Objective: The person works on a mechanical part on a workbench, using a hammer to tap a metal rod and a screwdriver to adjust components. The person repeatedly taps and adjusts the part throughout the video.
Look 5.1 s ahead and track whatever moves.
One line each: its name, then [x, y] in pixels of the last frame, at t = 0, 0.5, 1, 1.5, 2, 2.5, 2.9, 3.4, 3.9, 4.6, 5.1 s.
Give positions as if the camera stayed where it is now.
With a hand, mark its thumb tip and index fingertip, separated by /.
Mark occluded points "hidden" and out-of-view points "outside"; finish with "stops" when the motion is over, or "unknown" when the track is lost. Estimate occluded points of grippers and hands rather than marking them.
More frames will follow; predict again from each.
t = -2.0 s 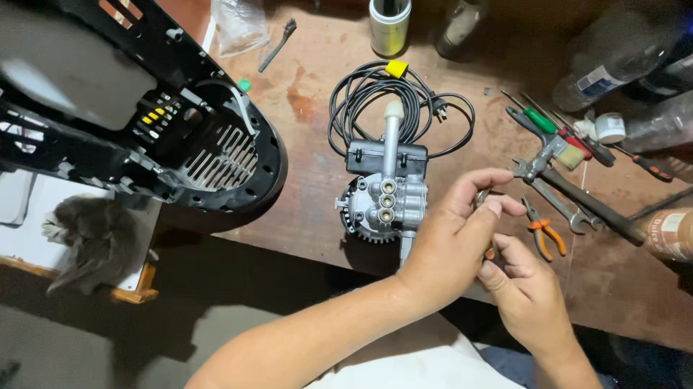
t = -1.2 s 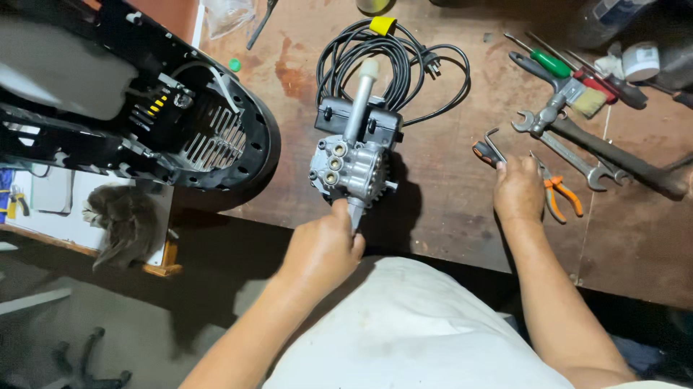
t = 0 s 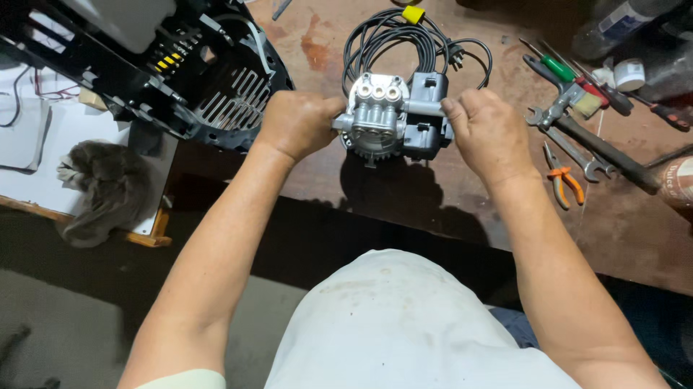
metal pump and motor assembly: [390, 117] [377, 127] [383, 125] [379, 122] [392, 123] [391, 127] [383, 107] [386, 101] [372, 112] [405, 116] [410, 120]
left hand: [332, 116]/[334, 115] [308, 112]/[291, 35] [346, 75]/[313, 40] [359, 63]/[347, 26] [447, 82]/[463, 69] [444, 77]/[449, 47] [360, 64]/[354, 42] [372, 138]/[336, 124] [455, 143]/[448, 139] [329, 85]/[334, 92] [332, 77]/[334, 101]
right hand: [446, 99]/[464, 123] [422, 145]/[439, 153] [391, 180]/[406, 174] [358, 188]/[381, 190] [308, 195]/[306, 184] [433, 146]/[434, 136] [495, 124]/[484, 128] [505, 83]/[491, 86] [477, 118]/[442, 120] [463, 92]/[452, 84] [484, 79]/[472, 89]

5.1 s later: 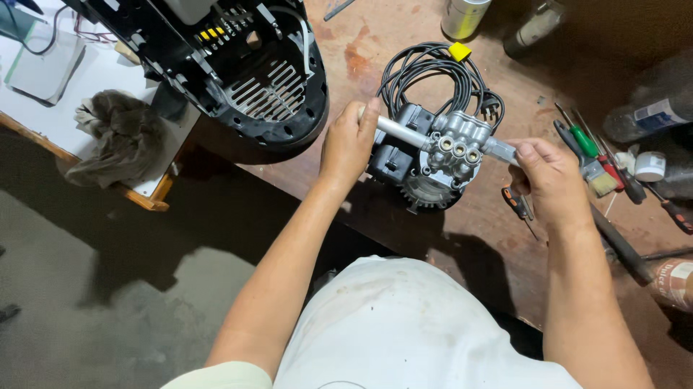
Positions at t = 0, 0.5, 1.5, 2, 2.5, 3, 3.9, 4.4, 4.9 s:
metal pump and motor assembly: [435, 157] [415, 164] [401, 187] [387, 187] [385, 179] [387, 174] [389, 170] [391, 166] [432, 158]
ball-peen hammer: [617, 243] [617, 243] [617, 243] [617, 243] [617, 243] [617, 243] [546, 221] [538, 230] [538, 230]
long silver hex key: hidden hidden hidden hidden hidden hidden [625, 236] [615, 235] [608, 234]
left hand: [375, 104]/[370, 125] [319, 268]/[312, 261] [393, 176]/[378, 133] [383, 183]/[367, 134] [385, 177]/[367, 131] [384, 176]/[367, 130] [379, 174]/[361, 129] [371, 178]/[358, 131] [403, 165]/[384, 125]
right hand: [521, 145]/[506, 149] [490, 278]/[482, 274] [514, 252]/[513, 247] [539, 243]/[542, 237] [534, 230]/[538, 228] [580, 255]/[583, 252] [540, 243]/[558, 231] [611, 251]/[610, 246] [608, 241]/[616, 241]

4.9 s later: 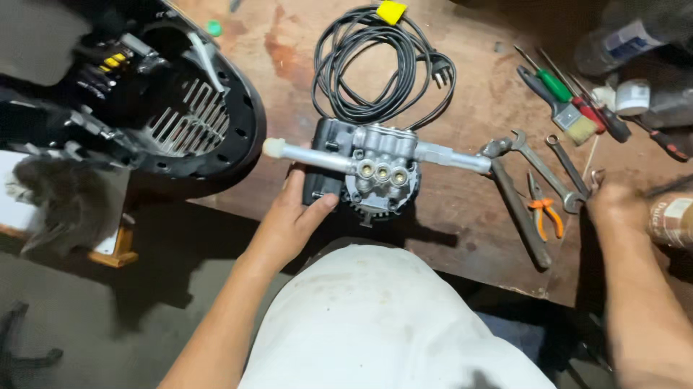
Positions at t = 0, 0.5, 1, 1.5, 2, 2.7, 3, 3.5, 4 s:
metal pump and motor assembly: [368, 170] [354, 180] [371, 167] [365, 170] [363, 168] [357, 152] [350, 153] [349, 153] [345, 151]
ball-peen hammer: [516, 205] [516, 205] [516, 205] [516, 205] [516, 205] [503, 179] [498, 271] [354, 347] [394, 335]
long silver hex key: [596, 179] [509, 222] [403, 205] [405, 202] [400, 216] [395, 244] [396, 247] [401, 246] [405, 243]
left hand: [331, 194]/[306, 145] [295, 225]/[297, 191] [392, 147]/[412, 123] [399, 164]/[407, 127] [392, 175]/[410, 111] [394, 245]/[389, 197] [395, 241]/[388, 196] [395, 243]/[390, 200] [394, 238]/[384, 203]
right hand: [596, 188]/[605, 185] [518, 226]/[509, 223] [401, 208]/[419, 215] [397, 207]/[416, 225] [377, 227]/[406, 214] [502, 192]/[514, 193] [477, 292]/[473, 289] [348, 370]/[377, 364] [389, 363]/[423, 371]

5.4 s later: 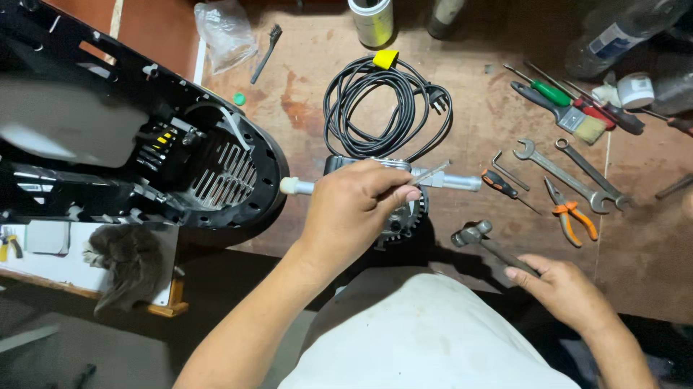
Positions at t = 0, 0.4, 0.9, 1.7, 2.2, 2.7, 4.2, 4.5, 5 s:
metal pump and motor assembly: [384, 200] [401, 209] [392, 211] [379, 208] [370, 208] stops
ball-peen hammer: [496, 249] [498, 247] [506, 250] [484, 266] [487, 259] [452, 284] [516, 285] [522, 247] [518, 232]
long silver hex key: [429, 173] [450, 182] [447, 205] [441, 214] [435, 212] [437, 214] [452, 213] [459, 203] [451, 195]
left hand: [417, 193]/[411, 181] [437, 189]/[422, 184] [431, 201]/[419, 200] [422, 213]/[426, 204] [427, 213]/[427, 168] [425, 207]/[420, 169] [453, 219]/[420, 200] [452, 216]/[420, 199] [448, 203]/[418, 196]
right hand: [510, 273]/[508, 275] [509, 268]/[505, 270] [516, 272]/[516, 277] [492, 289]/[490, 286] [502, 303]/[528, 294] [487, 311]/[524, 308] [528, 290]/[565, 266] [535, 274]/[577, 253] [533, 250]/[570, 233]

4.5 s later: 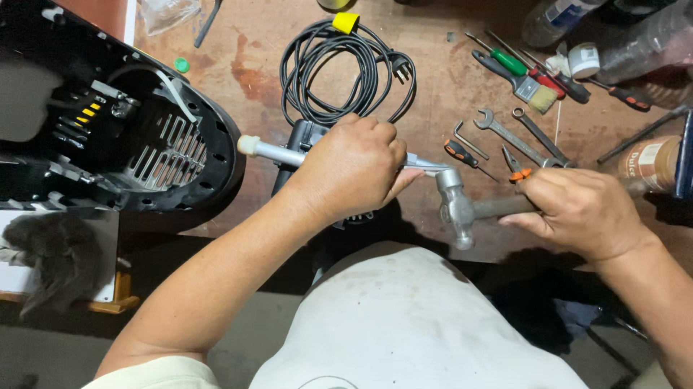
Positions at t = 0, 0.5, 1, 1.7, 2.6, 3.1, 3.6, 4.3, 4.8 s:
metal pump and motor assembly: [336, 171] [334, 172] [356, 180] [351, 182] [353, 176] [348, 170] stops
ball-peen hammer: [493, 206] [486, 188] [477, 191] [483, 200] stops
long silver hex key: [428, 168] [419, 159] [417, 161] [417, 161] [398, 171] [391, 165] [384, 169] [395, 170] [390, 164]
left hand: [422, 181]/[388, 166] [417, 167]/[386, 162] [380, 168]/[394, 106] [361, 143]/[362, 119] [367, 141]/[367, 115] [370, 144]/[367, 116] [371, 148]/[367, 115] stops
right hand: [501, 236]/[539, 212] [498, 212]/[532, 193] [477, 207]/[487, 209] [461, 150]/[460, 133] [404, 173]/[401, 165] [394, 171]/[396, 165] [387, 177]/[386, 166] [396, 177]/[394, 164] [394, 168]/[388, 158]

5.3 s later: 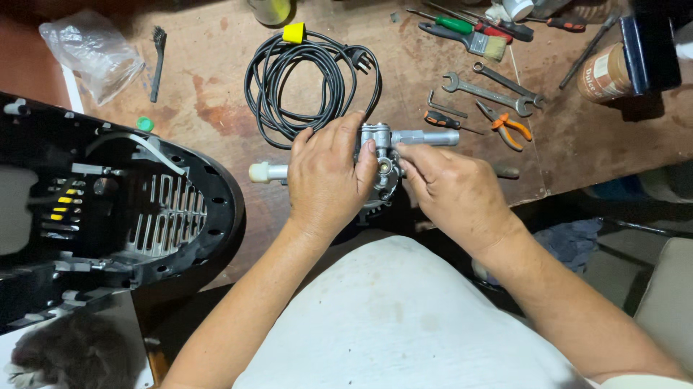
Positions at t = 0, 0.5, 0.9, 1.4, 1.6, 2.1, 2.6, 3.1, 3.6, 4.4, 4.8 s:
metal pump and motor assembly: [360, 168] [359, 169] [365, 165] [383, 140] [385, 145] [382, 142] [381, 142] [382, 139] [383, 139] [379, 147] [358, 156]
long silver hex key: [397, 158] [398, 166] [392, 179] [393, 191] [398, 190] [387, 192] [392, 195] [390, 195] [404, 191] [390, 170] [407, 158]
left hand: [374, 143]/[364, 112] [397, 151]/[395, 139] [393, 155]/[393, 143] [409, 165]/[402, 151] [412, 164]/[407, 147] [404, 165]/[401, 146] [403, 164]/[402, 144] [404, 162]/[401, 144] [406, 158]/[401, 142] [386, 154]/[386, 122] [349, 153]/[345, 128]
right hand: [401, 160]/[396, 155] [409, 170]/[397, 161] [403, 193]/[399, 211] [408, 193]/[420, 217] [415, 190]/[428, 213] [400, 193]/[402, 215] [407, 193]/[413, 216] [405, 193]/[409, 218] [419, 182]/[425, 207] [421, 170]/[403, 164] [415, 159]/[407, 146]

